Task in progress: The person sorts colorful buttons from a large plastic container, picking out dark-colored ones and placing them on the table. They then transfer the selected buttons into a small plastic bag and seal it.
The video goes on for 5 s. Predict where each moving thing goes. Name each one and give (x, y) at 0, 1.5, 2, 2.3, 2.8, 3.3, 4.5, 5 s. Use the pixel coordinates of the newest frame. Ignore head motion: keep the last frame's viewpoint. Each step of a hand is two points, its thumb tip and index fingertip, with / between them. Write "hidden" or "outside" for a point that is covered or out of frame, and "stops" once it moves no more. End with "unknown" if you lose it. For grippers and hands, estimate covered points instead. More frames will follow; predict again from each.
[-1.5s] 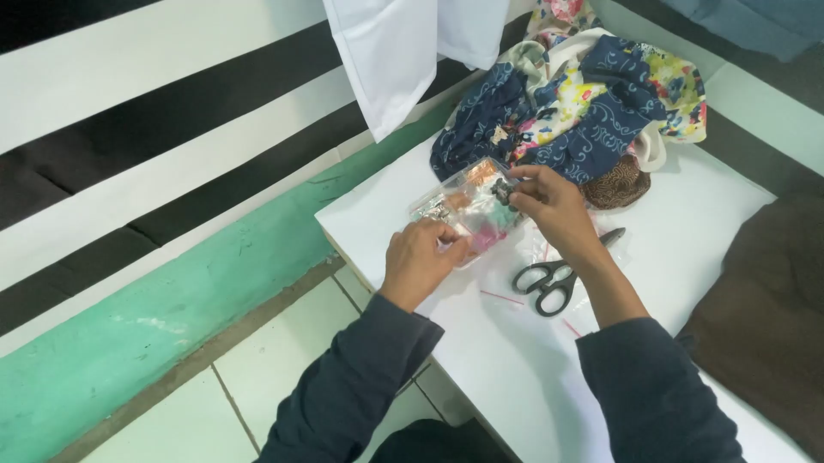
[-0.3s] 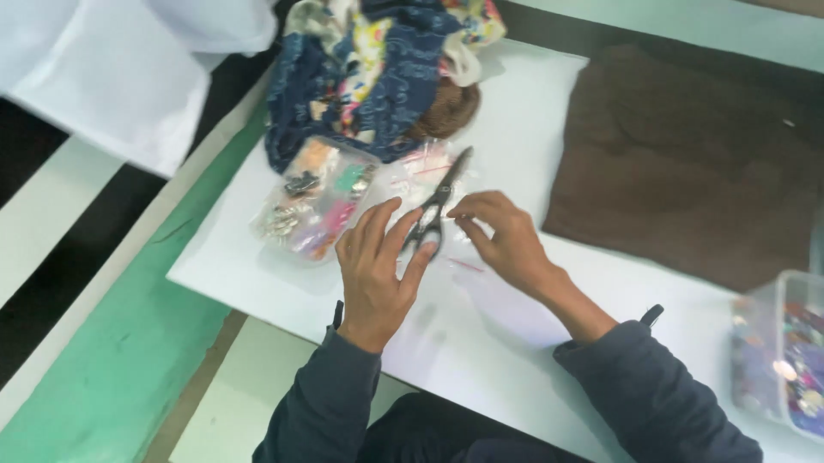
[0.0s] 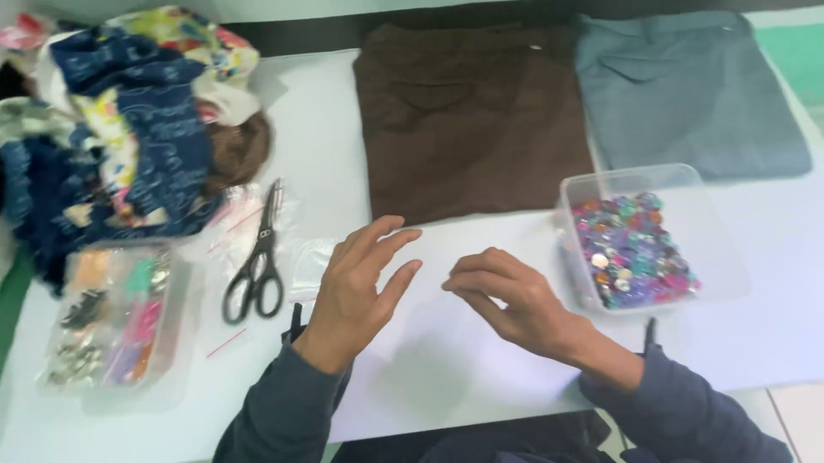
left hand: (419, 265)/(418, 234) (606, 269)/(618, 190) (602, 260)/(630, 198) (579, 269)/(593, 235) (606, 227)/(646, 193) (623, 269)/(615, 261) (473, 279)/(470, 276) (488, 254)/(487, 243)
right hand: (457, 289)/(446, 287) (664, 233)/(633, 207) (706, 248)/(662, 215) (683, 259)/(645, 225) (697, 246)/(649, 213) (646, 274)/(641, 267) (491, 275)/(489, 274) (516, 263)/(513, 255)

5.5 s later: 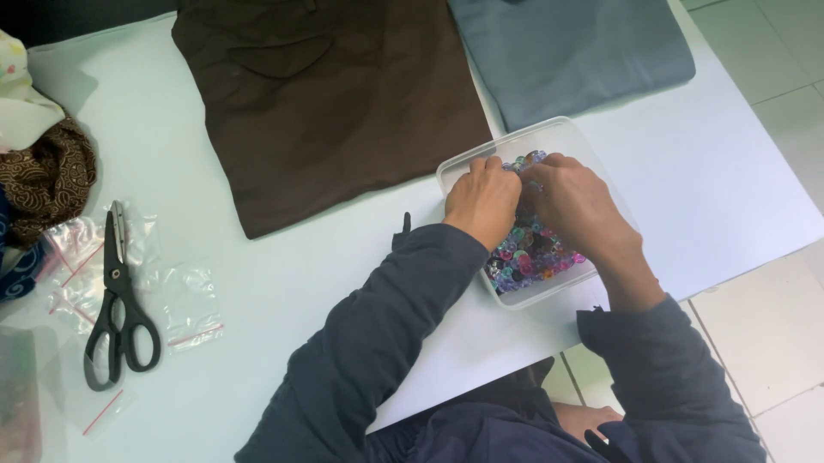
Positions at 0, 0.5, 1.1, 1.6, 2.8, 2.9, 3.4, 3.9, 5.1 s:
dark round button: hidden hidden (415, 245) (380, 275) hidden hidden hidden hidden hidden
left hand: (500, 201)/(499, 199) (501, 191)/(499, 190) (408, 246)/(403, 245) (366, 282)/(363, 272) (514, 205)/(512, 203) (514, 206)/(513, 204) (509, 195)/(505, 198) (488, 205)/(487, 200) (480, 208)/(499, 180)
right hand: (534, 191)/(523, 182) (528, 194)/(520, 184) (426, 246)/(420, 237) (393, 270)/(390, 266) (544, 208)/(541, 198) (546, 210)/(544, 206) (548, 193)/(545, 185) (557, 217)/(550, 206) (590, 206)/(574, 202)

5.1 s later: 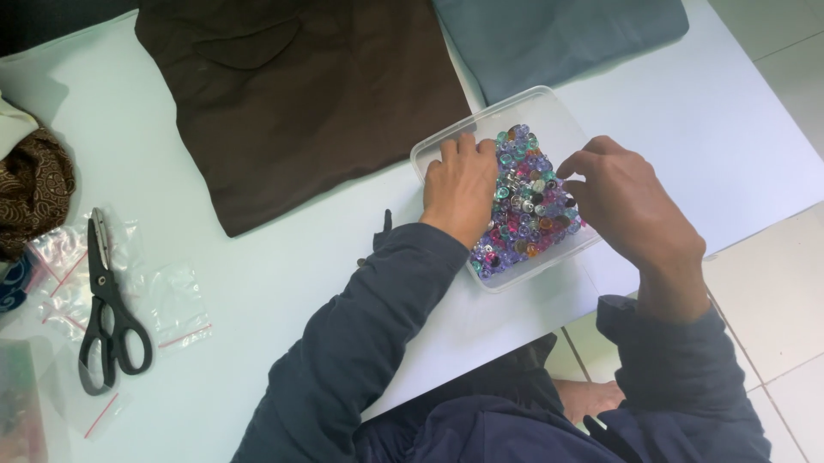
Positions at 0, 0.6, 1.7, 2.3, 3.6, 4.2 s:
left hand: (465, 192)/(482, 162) (497, 187)/(507, 172) (344, 289)/(349, 263) (476, 240)/(481, 232) (487, 220)/(488, 219) (489, 221)/(487, 216)
right hand: (575, 183)/(560, 180) (553, 194)/(542, 188) (377, 270)/(369, 264) (532, 230)/(532, 216) (527, 245)/(525, 228) (520, 230)/(516, 217)

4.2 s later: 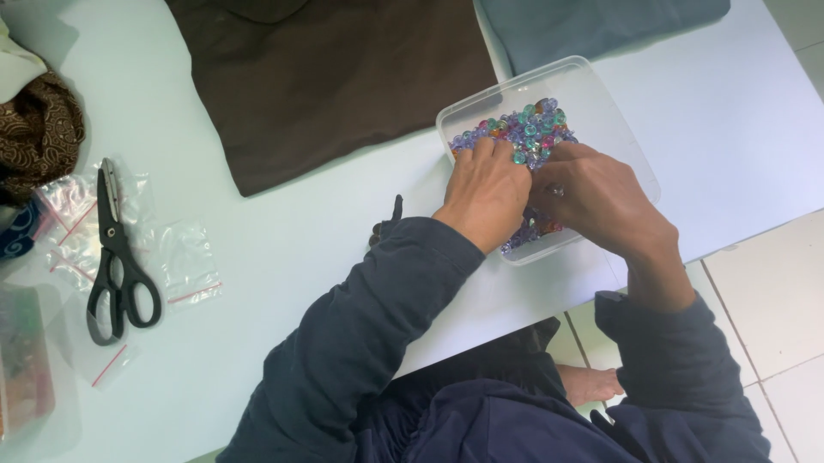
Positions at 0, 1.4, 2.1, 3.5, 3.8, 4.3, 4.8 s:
left hand: (507, 197)/(505, 193) (412, 225)/(423, 205) (489, 188)/(495, 188) (495, 194)/(491, 187) (492, 187)/(492, 182) (488, 191)/(490, 190) (508, 177)/(503, 195)
right hand: (538, 208)/(535, 195) (480, 212)/(471, 203) (541, 221)/(535, 210) (520, 206)/(511, 195) (536, 196)/(526, 187) (525, 191)/(525, 184) (516, 201)/(524, 190)

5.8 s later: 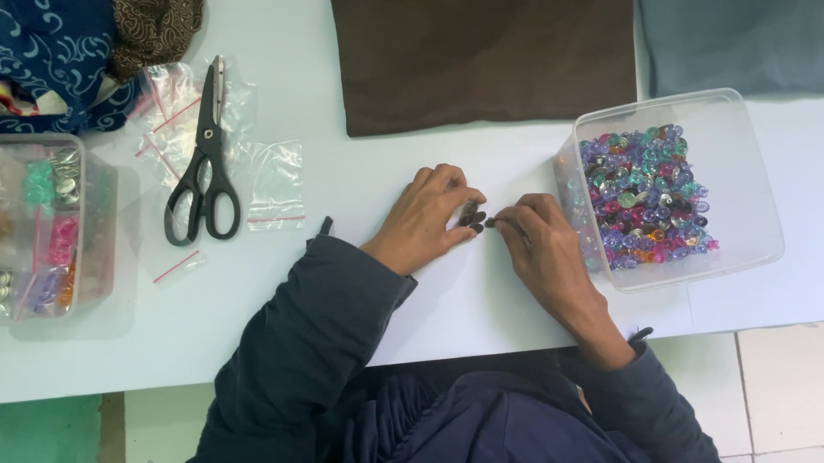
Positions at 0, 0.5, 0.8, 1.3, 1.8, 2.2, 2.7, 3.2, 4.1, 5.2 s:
dark round button: hidden hidden hidden hidden hidden (639, 220) (493, 235) (483, 226) hidden hidden
left hand: (469, 236)/(478, 202) (467, 236)/(479, 197) (554, 198)/(578, 174) (622, 213)/(628, 213) (630, 207)/(627, 211) (625, 221)/(618, 218) (462, 237)/(475, 199) (460, 235)/(473, 201) (605, 217)/(614, 211) (649, 179)/(649, 176)
right hand: (503, 219)/(500, 215) (510, 229)/(506, 214) (563, 281)/(562, 262) (672, 236)/(664, 232) (667, 227)/(667, 225) (645, 227)/(649, 216) (505, 235)/(503, 230) (495, 225)/(491, 218) (647, 247)/(650, 240) (688, 198)/(695, 191)

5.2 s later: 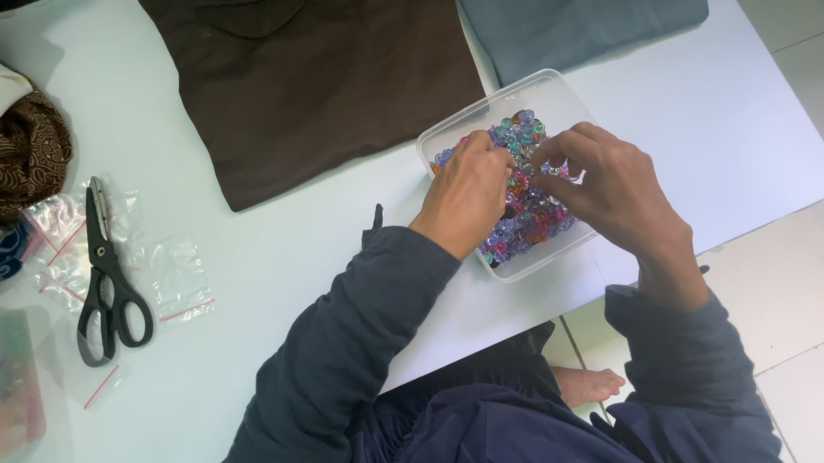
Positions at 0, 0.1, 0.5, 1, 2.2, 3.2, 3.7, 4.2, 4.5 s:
shiny silver-rimmed button: hidden (520, 180) (456, 229) hidden hidden hidden hidden hidden hidden
dark round button: hidden hidden hidden hidden (390, 266) (397, 252) (398, 249) (398, 249) hidden
left hand: (504, 169)/(507, 165) (506, 172)/(508, 182) (449, 235)/(465, 222) (496, 204)/(507, 203) (347, 273)/(353, 248) (382, 272)/(372, 232) (377, 257)/(374, 214) (527, 212)/(514, 147) (504, 181)/(514, 138)
right hand: (536, 178)/(538, 170) (527, 196)/(535, 182) (462, 236)/(468, 232) (536, 200)/(540, 208) (399, 263)/(390, 258) (406, 254)/(402, 238) (452, 331)/(432, 306) (572, 206)/(548, 159) (537, 182)/(511, 135)

